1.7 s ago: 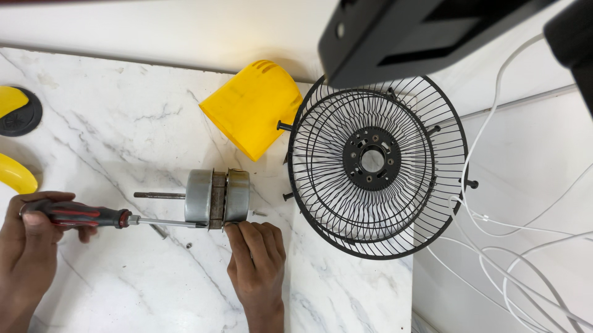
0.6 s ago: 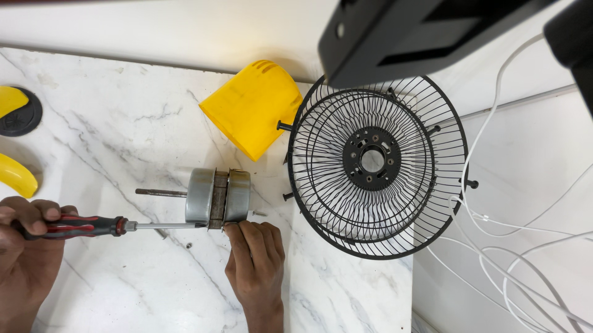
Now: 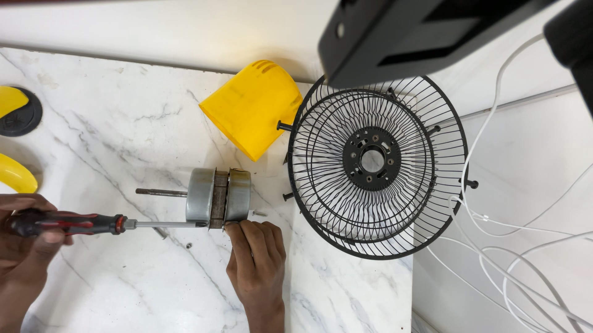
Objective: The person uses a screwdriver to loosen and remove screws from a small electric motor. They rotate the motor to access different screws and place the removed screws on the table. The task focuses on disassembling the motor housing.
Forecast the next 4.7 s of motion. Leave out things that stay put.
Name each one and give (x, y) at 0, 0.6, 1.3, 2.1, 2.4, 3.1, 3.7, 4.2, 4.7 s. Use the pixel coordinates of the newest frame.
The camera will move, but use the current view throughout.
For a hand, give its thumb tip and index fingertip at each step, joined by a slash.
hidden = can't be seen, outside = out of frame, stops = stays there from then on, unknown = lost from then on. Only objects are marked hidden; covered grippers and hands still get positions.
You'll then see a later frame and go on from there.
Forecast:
left hand: (61, 226)/(41, 203) (66, 246)/(47, 214) (64, 244)/(53, 208) (64, 246)/(57, 209) (58, 242)/(37, 220) (73, 248)/(49, 213) (53, 240)/(49, 207) (42, 251)/(45, 213) (37, 238)/(46, 205)
right hand: (235, 230)/(231, 222) (230, 218)/(226, 207) (229, 215)/(227, 206) (229, 214)/(226, 203) (229, 216)/(227, 205) (229, 212)/(226, 200) (230, 213)/(228, 202) (233, 217)/(231, 207) (229, 211)/(228, 199)

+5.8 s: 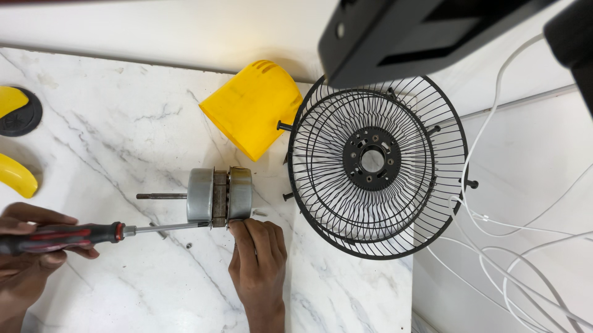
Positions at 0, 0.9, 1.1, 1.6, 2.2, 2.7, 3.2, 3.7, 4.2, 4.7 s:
red and black screwdriver: (104, 233) (104, 228) (109, 218) (108, 217) (108, 221) (107, 224) (109, 230) (107, 216) (107, 225) (106, 231)
left hand: (55, 245)/(43, 220) (40, 243)/(42, 225) (49, 217)/(55, 195) (69, 225)/(59, 202) (50, 235)/(43, 208) (62, 231)/(50, 198) (57, 231)/(46, 224) (54, 226)/(38, 189) (43, 228)/(51, 209) (45, 239)/(49, 217)
right hand: (230, 213)/(227, 199) (236, 225)/(232, 216) (234, 230)/(230, 222) (237, 232)/(233, 223) (230, 217)/(225, 205) (229, 219)/(227, 208) (236, 219)/(232, 206) (236, 231)/(232, 220) (239, 232)/(236, 223) (235, 226)/(233, 216)

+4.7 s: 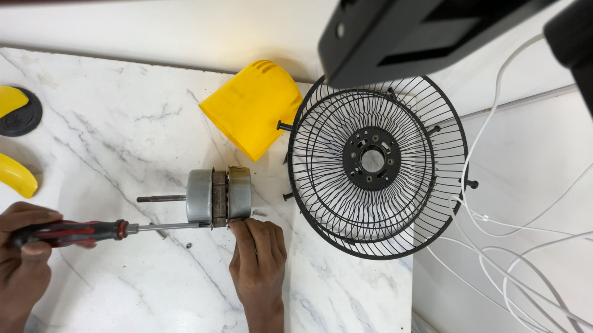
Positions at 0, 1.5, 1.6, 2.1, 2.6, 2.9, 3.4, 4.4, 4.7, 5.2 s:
left hand: (47, 237)/(50, 215) (57, 257)/(42, 219) (67, 251)/(45, 219) (64, 249)/(44, 219) (58, 249)/(40, 217) (40, 238)/(49, 227) (42, 217)/(63, 204) (81, 238)/(58, 207) (58, 225)/(64, 208) (51, 232)/(56, 210)
right hand: (236, 225)/(234, 215) (237, 215)/(232, 199) (237, 215)/(232, 199) (239, 221)/(235, 208) (241, 230)/(237, 220) (242, 232)/(238, 221) (238, 226)/(235, 215) (239, 227)/(236, 215) (242, 229)/(238, 215) (242, 234)/(240, 222)

